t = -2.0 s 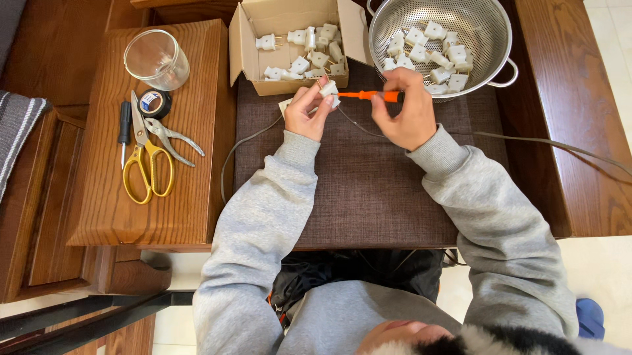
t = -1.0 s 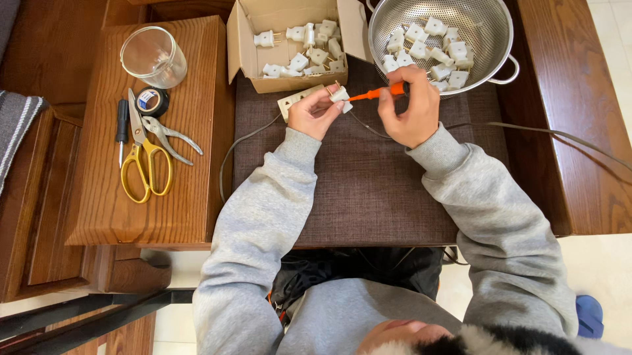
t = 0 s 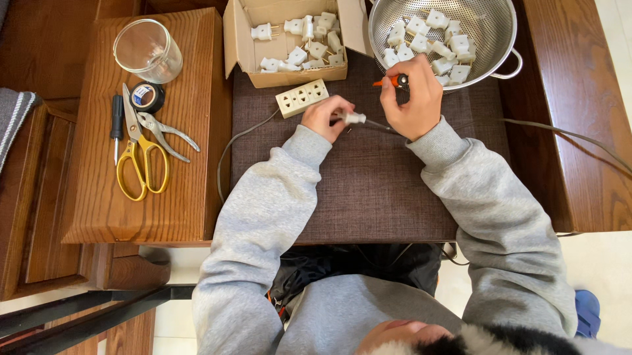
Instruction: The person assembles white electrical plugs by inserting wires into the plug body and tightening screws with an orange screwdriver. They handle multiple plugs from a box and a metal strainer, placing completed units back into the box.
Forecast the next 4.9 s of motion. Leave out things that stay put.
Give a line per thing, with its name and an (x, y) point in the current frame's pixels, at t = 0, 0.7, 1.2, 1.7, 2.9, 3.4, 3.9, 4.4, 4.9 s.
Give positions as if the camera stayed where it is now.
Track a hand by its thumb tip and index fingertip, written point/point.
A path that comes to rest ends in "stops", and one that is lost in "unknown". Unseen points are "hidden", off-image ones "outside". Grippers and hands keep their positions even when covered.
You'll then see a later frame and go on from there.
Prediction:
orange screwdriver: (392, 81) (361, 170) (330, 258) (350, 233) (377, 90) (373, 106) (373, 104) (437, 106) (437, 104)
white plug body: (354, 118) (352, 103) (353, 103) (353, 104) (349, 96) (350, 94) (352, 98) stops
left hand: (345, 123)/(349, 114) (350, 109)/(344, 83) (351, 107)/(346, 84) (350, 107)/(346, 84) (345, 100)/(337, 80) (343, 97)/(340, 78) (341, 96)/(342, 80) (340, 96)/(342, 88) (339, 96)/(341, 87)
right hand: (391, 74)/(391, 77) (338, 265)/(306, 232) (314, 353)/(332, 336) (364, 353)/(333, 350) (352, 109)/(355, 79) (357, 106)/(357, 87) (355, 111)/(356, 89) (376, 104)/(378, 97) (376, 93)/(380, 91)

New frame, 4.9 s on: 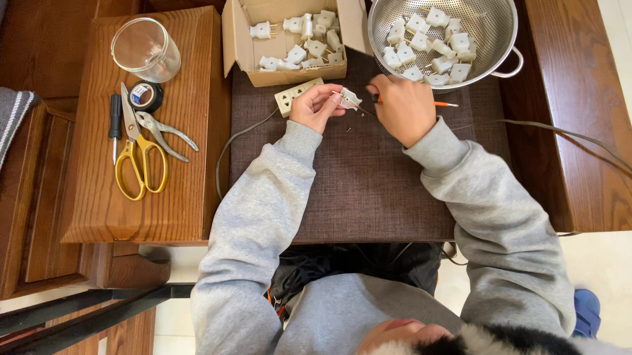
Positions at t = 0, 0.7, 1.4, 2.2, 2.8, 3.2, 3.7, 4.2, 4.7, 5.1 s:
orange screwdriver: (437, 104) (389, 88) (369, 109) (382, 83) (377, 86) (376, 86) (372, 87) (374, 83) (380, 73) (377, 78)
grey electrical cord: (509, 121) (508, 120) (509, 131) stops
brass plug prong: hidden (358, 60) (336, 87) stops
right hand: (376, 92)/(380, 90) (379, 80)/(371, 74) (355, 107)/(348, 95) (395, 65)/(392, 77) (381, 72)/(385, 80) (382, 71)/(386, 80) (370, 78)/(387, 78) (379, 71)/(389, 67) (391, 57)/(401, 64) (385, 63)/(396, 70)

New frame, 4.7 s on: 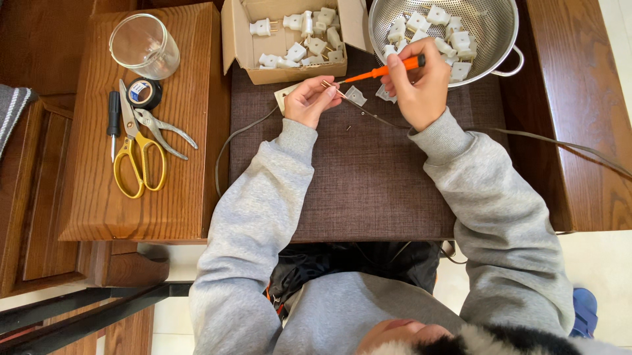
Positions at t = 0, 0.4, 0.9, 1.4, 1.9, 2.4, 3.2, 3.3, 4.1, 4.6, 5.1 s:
right hand: (391, 54)/(401, 62) (385, 61)/(396, 68) (388, 60)/(398, 66) (385, 63)/(396, 69) (382, 65)/(397, 73) (377, 68)/(394, 76) (382, 67)/(390, 60) (380, 76)/(385, 65) (389, 63)/(392, 58) (386, 64)/(394, 63) (392, 60)/(399, 58)

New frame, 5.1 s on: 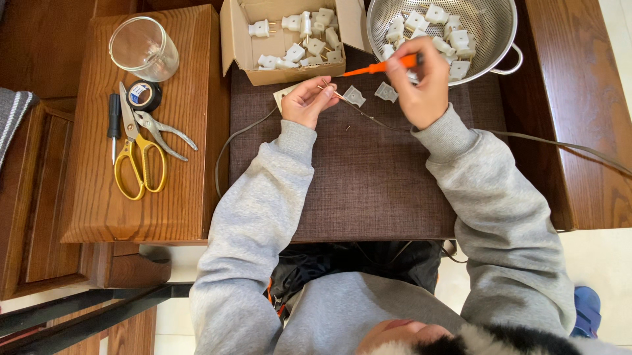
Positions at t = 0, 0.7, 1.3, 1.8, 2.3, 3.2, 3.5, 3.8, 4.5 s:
orange screwdriver: (378, 67) (365, 104) (379, 90) (391, 66) (381, 78) (378, 81) (375, 80) (380, 77) (377, 75)
right hand: (390, 59)/(396, 57) (354, 108)/(354, 103) (364, 87)/(362, 87) (409, 47)/(404, 55) (398, 61)/(399, 68) (387, 64)/(396, 77) (388, 65)/(394, 71) (401, 59)/(403, 68) (387, 63)/(393, 62)

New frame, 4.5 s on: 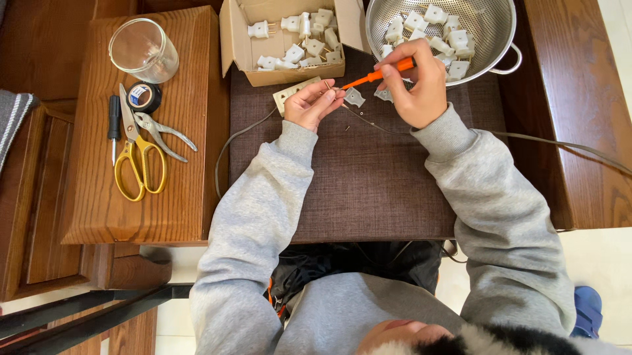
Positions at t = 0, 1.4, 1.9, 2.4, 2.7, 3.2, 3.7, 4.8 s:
right hand: (385, 63)/(392, 62) (380, 65)/(390, 64) (391, 60)/(389, 64) (382, 65)/(391, 64) (385, 65)/(388, 65) (385, 60)/(397, 71) (389, 68)/(391, 60) (378, 66)/(394, 42)

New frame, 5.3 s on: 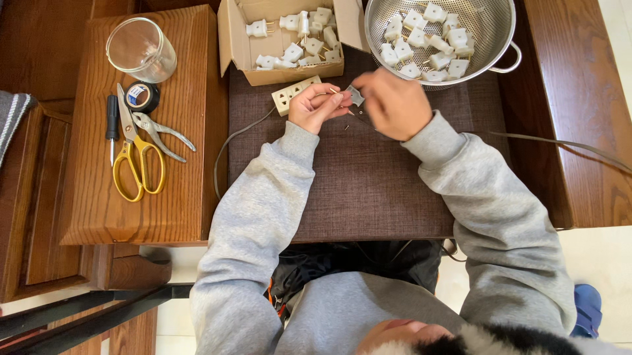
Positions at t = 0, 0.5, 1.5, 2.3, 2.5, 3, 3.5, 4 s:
orange screwdriver: (405, 93) (431, 109) (367, 103) (386, 89) (409, 79) (389, 67) (382, 75) (372, 80)
brass plug prong: (335, 91) hidden hidden (368, 102) stops
right hand: (373, 90)/(358, 85) (359, 94)/(360, 90) (350, 104)/(348, 102) (365, 81)/(365, 83) (389, 66)/(390, 73) (403, 46)/(406, 53) (393, 54)/(395, 62) (382, 66)/(391, 75)

